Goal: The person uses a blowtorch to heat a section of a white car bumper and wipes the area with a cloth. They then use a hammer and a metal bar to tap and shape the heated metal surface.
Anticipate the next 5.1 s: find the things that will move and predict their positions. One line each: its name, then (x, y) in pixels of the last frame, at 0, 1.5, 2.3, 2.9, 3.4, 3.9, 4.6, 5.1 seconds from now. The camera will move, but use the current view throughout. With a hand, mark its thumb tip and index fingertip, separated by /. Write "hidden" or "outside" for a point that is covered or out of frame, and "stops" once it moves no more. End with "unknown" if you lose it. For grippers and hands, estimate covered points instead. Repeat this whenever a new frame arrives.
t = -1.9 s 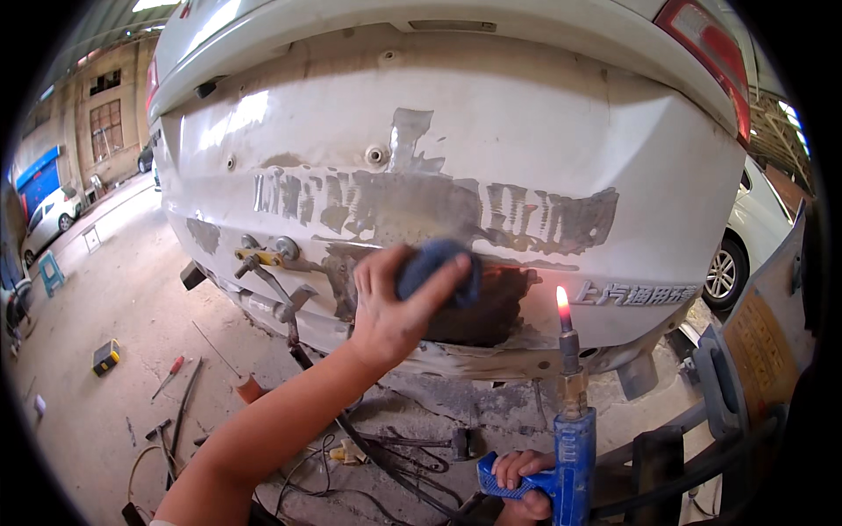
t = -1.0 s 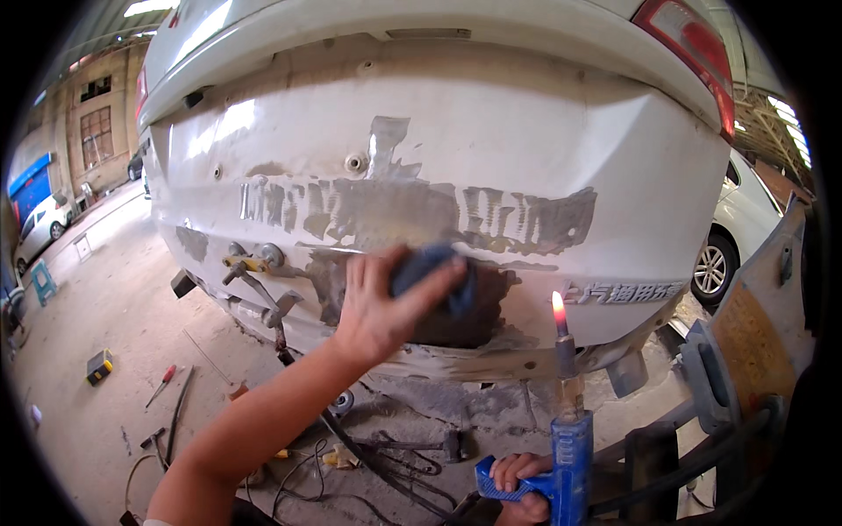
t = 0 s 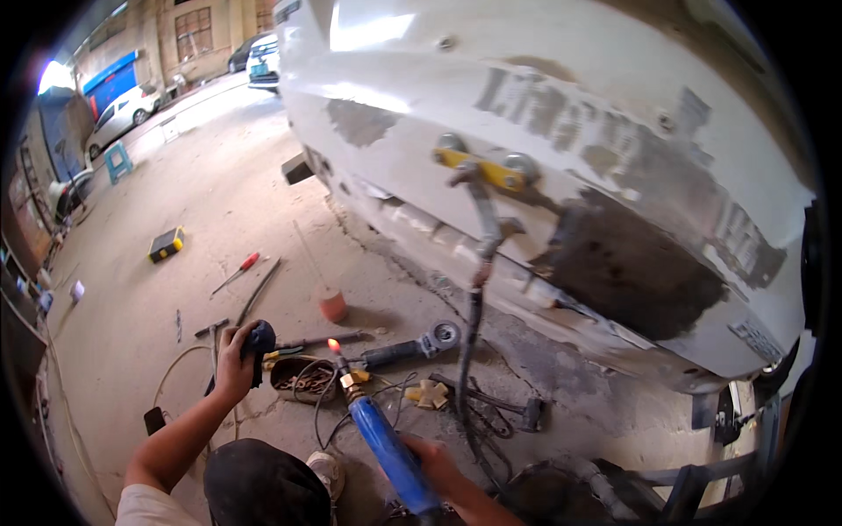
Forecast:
blue blowtorch: (378, 434) (456, 412) stops
T-shaped steel body hammer: (212, 329) (212, 329) (212, 329) (212, 329) (212, 329) (207, 333) (520, 408) (710, 445)
left hand: (250, 354)/(255, 324) (261, 344)/(257, 323) (361, 375)/(377, 363) (214, 474)/(207, 462) (222, 456)/(212, 450) (210, 376)/(204, 375) (365, 411)/(367, 398) (647, 279)/(618, 200)
right hand: (397, 459)/(393, 447) (449, 437)/(466, 417) (416, 482)/(420, 482) (388, 461)/(393, 456) (386, 444)/(390, 437) (365, 436)/(368, 431) (411, 438)/(430, 372) (650, 456)/(624, 420)

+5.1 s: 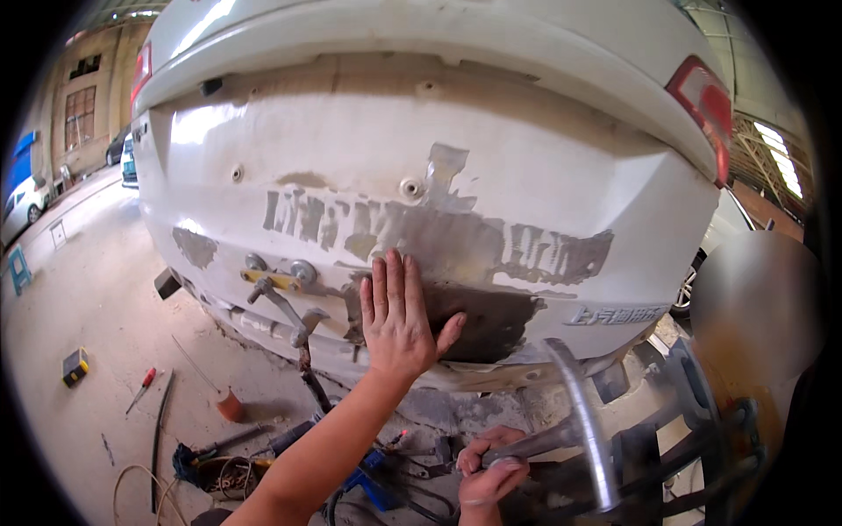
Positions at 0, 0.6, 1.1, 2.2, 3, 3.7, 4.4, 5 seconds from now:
T-shaped steel body hammer: (583, 427) (412, 428) (387, 404) (373, 423) (373, 420) (357, 398) (360, 384) (371, 407)
left hand: (459, 314)/(405, 262) (461, 339)/(394, 297) (436, 376)/(392, 339) (421, 389)/(385, 344) (419, 391)/(389, 345) (416, 383)/(389, 345) (415, 385)/(388, 345) (418, 391)/(392, 349)
right hand: (516, 458)/(487, 434) (420, 445)/(438, 431) (398, 420)/(418, 407) (392, 424)/(417, 408) (388, 421)/(417, 404) (375, 409)/(405, 393) (378, 412)/(411, 397) (389, 417)/(420, 402)

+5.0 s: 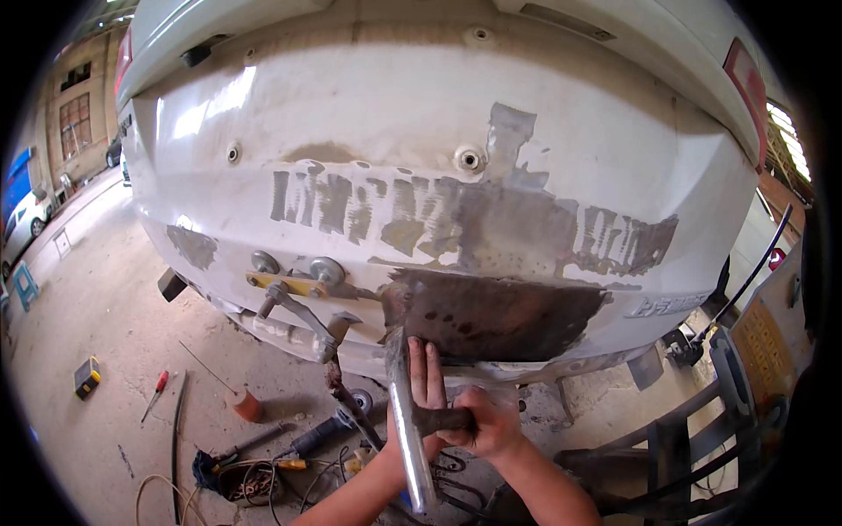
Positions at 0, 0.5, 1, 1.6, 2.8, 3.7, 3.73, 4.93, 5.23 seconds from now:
T-shaped steel body hammer: (410, 421) (428, 419) (438, 416) (441, 435) (436, 439) (411, 410) (417, 419) (422, 447) (419, 455)
left hand: (459, 394)/(429, 350) (458, 403)/(425, 347) (455, 402)/(427, 351) (457, 402)/(428, 352) (470, 386)/(421, 331) (463, 395)/(433, 351) stops
right hand: (433, 432)/(464, 410) (439, 430)/(471, 406) (449, 424)/(479, 406) (455, 438)/(486, 413) (453, 442)/(488, 418) (435, 434)/(471, 413) (436, 436)/(471, 414) (447, 452)/(476, 420) (445, 451)/(478, 422)

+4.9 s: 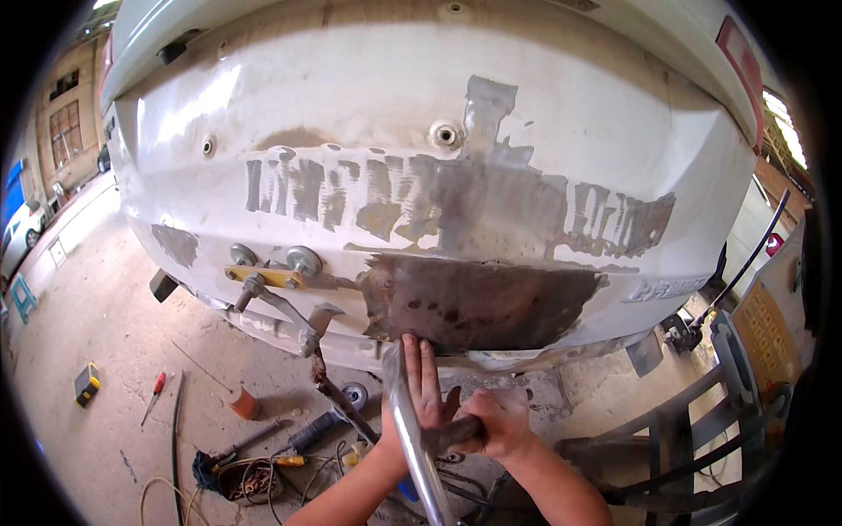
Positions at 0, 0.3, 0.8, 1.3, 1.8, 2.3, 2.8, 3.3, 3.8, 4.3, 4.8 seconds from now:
T-shaped steel body hammer: (414, 442) (412, 450) (410, 441) (415, 432) (429, 431) (419, 422) (420, 465) (420, 440) (432, 429) (441, 408) (451, 449)
left hand: (454, 392)/(419, 343) (458, 393)/(419, 343) (455, 393)/(422, 344) (470, 379)/(415, 327) (482, 369)/(434, 324) (473, 378)/(439, 337) (474, 380)/(440, 339) (470, 381)/(440, 341) (472, 385)/(444, 343) (471, 387)/(445, 341) (501, 363)/(461, 310)
right hand: (439, 446)/(470, 412) (438, 446)/(472, 415) (439, 432)/(473, 408) (447, 437)/(481, 411) (453, 446)/(482, 415) (444, 430)/(473, 407) (450, 458)/(477, 426) (450, 451)/(479, 418) (457, 446)/(484, 414) (460, 438)/(491, 413) (477, 453)/(505, 418)

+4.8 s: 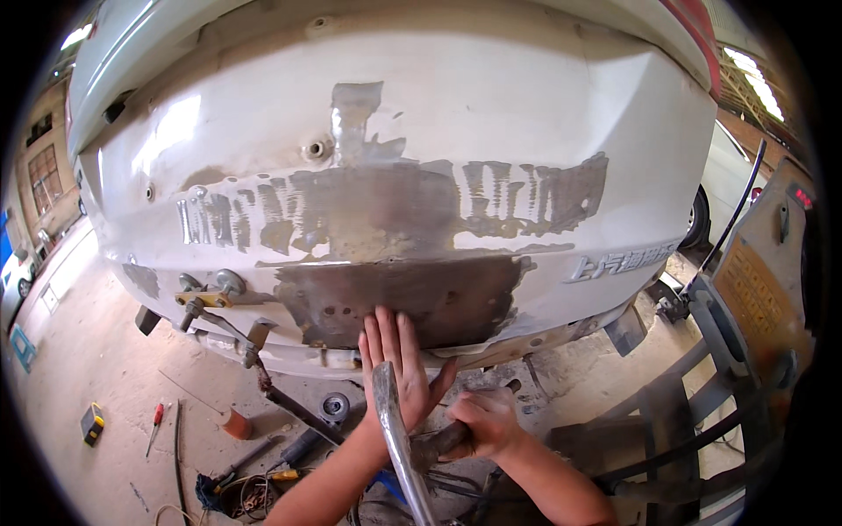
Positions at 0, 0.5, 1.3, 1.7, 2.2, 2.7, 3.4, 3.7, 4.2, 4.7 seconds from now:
T-shaped steel body hammer: (403, 451) (431, 446) (440, 427) (429, 446) (446, 439) (457, 443) (468, 408) (509, 425) (494, 418) (483, 414)
left hand: (452, 360)/(396, 312) (470, 355)/(450, 318) (446, 387)/(437, 347) (444, 388)/(427, 351) (439, 387)/(431, 351) (436, 386)/(432, 350) (444, 376)/(426, 334) (454, 356)/(436, 312) (426, 373)/(435, 319) (404, 391)/(410, 346)
right hand: (428, 454)/(459, 417) (451, 450)/(478, 417) (452, 435)/(480, 407) (448, 436)/(479, 407) (462, 437)/(491, 406) (473, 439)/(498, 406) (473, 425)/(492, 399) (459, 427)/(475, 412) (450, 443)/(455, 419) (438, 422)/(445, 413)

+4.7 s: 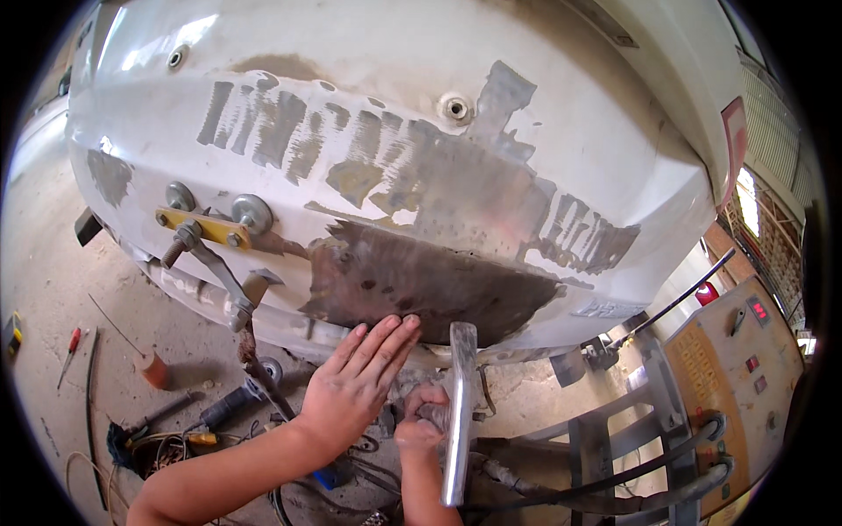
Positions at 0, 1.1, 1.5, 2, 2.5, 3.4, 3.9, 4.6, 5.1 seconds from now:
T-shaped steel body hammer: (458, 414) (454, 402) (461, 438) (470, 425) (469, 408) (482, 432) (480, 417) (409, 439) (389, 440)
right hand: (415, 417)/(413, 407) (407, 412)/(415, 410) (404, 422)/(412, 419) (434, 425)/(423, 413) (437, 424)/(425, 404) (439, 419)/(425, 405) (446, 435)/(426, 404) (397, 441)/(422, 419) (378, 460)/(405, 424)

